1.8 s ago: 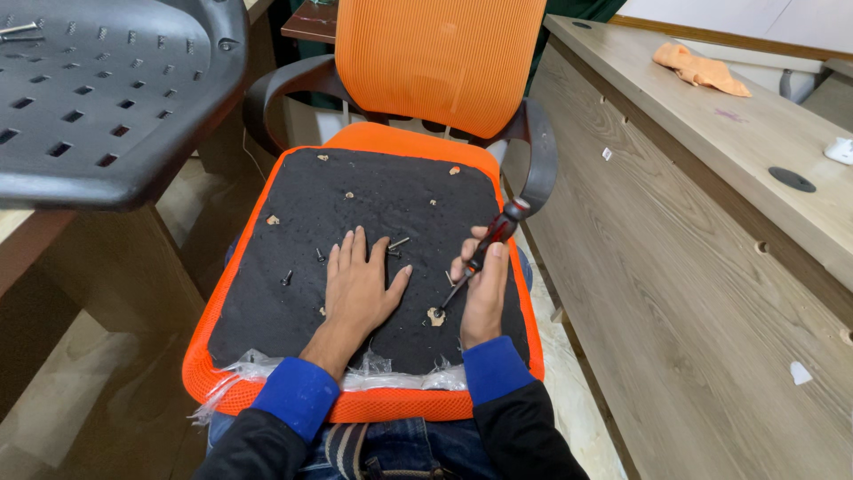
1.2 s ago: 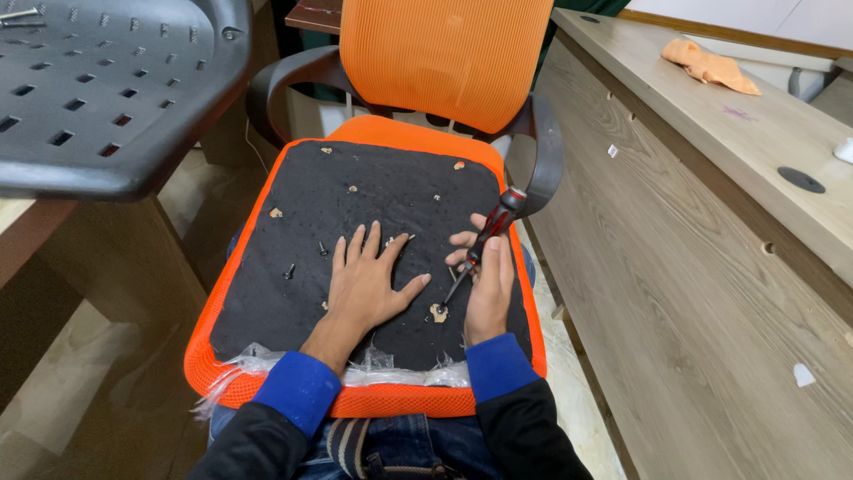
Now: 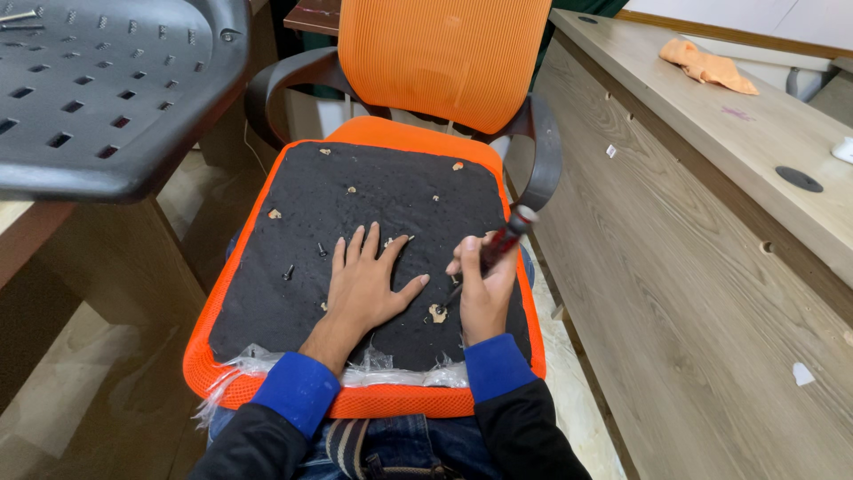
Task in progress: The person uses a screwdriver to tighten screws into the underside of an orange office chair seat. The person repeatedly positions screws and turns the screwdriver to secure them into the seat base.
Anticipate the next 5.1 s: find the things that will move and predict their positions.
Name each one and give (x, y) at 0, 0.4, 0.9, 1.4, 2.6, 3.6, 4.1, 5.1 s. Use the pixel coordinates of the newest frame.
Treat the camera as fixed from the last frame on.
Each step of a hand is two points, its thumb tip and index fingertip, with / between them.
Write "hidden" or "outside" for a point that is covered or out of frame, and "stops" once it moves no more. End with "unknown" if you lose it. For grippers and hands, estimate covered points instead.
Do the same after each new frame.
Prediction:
red and black screwdriver: (490, 253) (476, 243) (482, 244) (482, 244) (491, 251) stops
right hand: (470, 241)/(478, 232) (479, 242)/(470, 225) (480, 239)/(467, 230) (485, 240)/(476, 231) (494, 239)/(479, 230) (480, 239)/(477, 230) stops

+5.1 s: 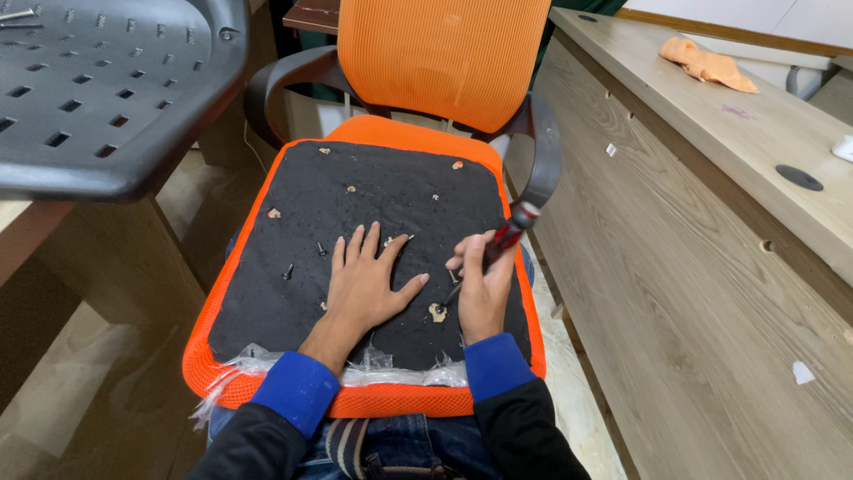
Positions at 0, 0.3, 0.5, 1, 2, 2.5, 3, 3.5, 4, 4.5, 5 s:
red and black screwdriver: (490, 251) (477, 240) (488, 249) (491, 259) (479, 240) (476, 237) (481, 240) (469, 241) (471, 238) (479, 242) (494, 258)
left hand: (423, 280)/(402, 236) (422, 280)/(402, 236) (422, 280)/(402, 235) (422, 279)/(401, 235) (422, 279)/(402, 235) (422, 279)/(402, 235) (423, 278)/(402, 235) (421, 280)/(401, 236) (422, 280)/(402, 236) (422, 280)/(402, 236) (400, 240)/(389, 218)
right hand: (479, 238)/(478, 233) (472, 241)/(470, 230) (472, 239)/(473, 234) (466, 240)/(474, 236) (477, 238)/(474, 227) (473, 239)/(469, 228) (486, 237)/(474, 226) (477, 241)/(465, 229) (476, 240)/(470, 226) (478, 239)/(477, 227) (507, 242)/(499, 224)

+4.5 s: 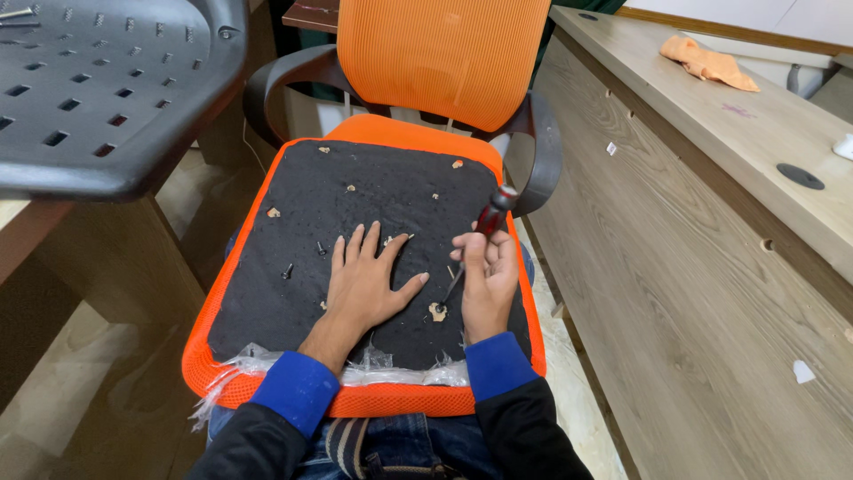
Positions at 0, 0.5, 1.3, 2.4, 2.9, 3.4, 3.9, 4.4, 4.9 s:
red and black screwdriver: (480, 240) (495, 256) (414, 295) stops
silver screw: (450, 272) (450, 272) (449, 274) (464, 251) (485, 223) (491, 225) (496, 227) stops
left hand: (423, 278)/(402, 234) (400, 238)/(389, 216) (423, 267)/(408, 230) stops
right hand: (478, 237)/(478, 225) (507, 240)/(499, 222) (436, 271)/(440, 252) (469, 247)/(466, 243) (488, 223)/(493, 214) (498, 219)/(499, 210) (503, 217)/(505, 208) (498, 225)/(500, 216) (502, 226)/(506, 217)

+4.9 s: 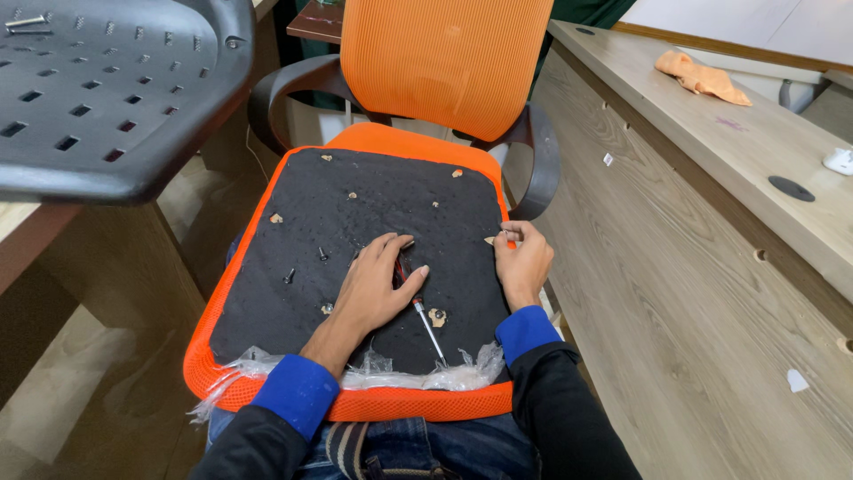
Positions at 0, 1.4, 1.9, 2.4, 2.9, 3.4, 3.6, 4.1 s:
red and black screwdriver: (416, 301) (416, 301) (416, 301) (416, 301) (416, 301) (420, 293) (451, 256) (545, 177)
left hand: (423, 272)/(406, 239) (424, 271)/(413, 225) (423, 271)/(413, 226) (424, 271)/(413, 227) (422, 268)/(408, 219) (422, 261)/(409, 217) (424, 261)/(407, 215) (437, 295)/(425, 250)
right hand: (503, 234)/(506, 225) (495, 232)/(499, 223) (497, 234)/(501, 228) (491, 240)/(502, 228) (482, 240)/(486, 240) (411, 284)/(408, 255) (455, 248)/(442, 229) (537, 178)/(587, 109)

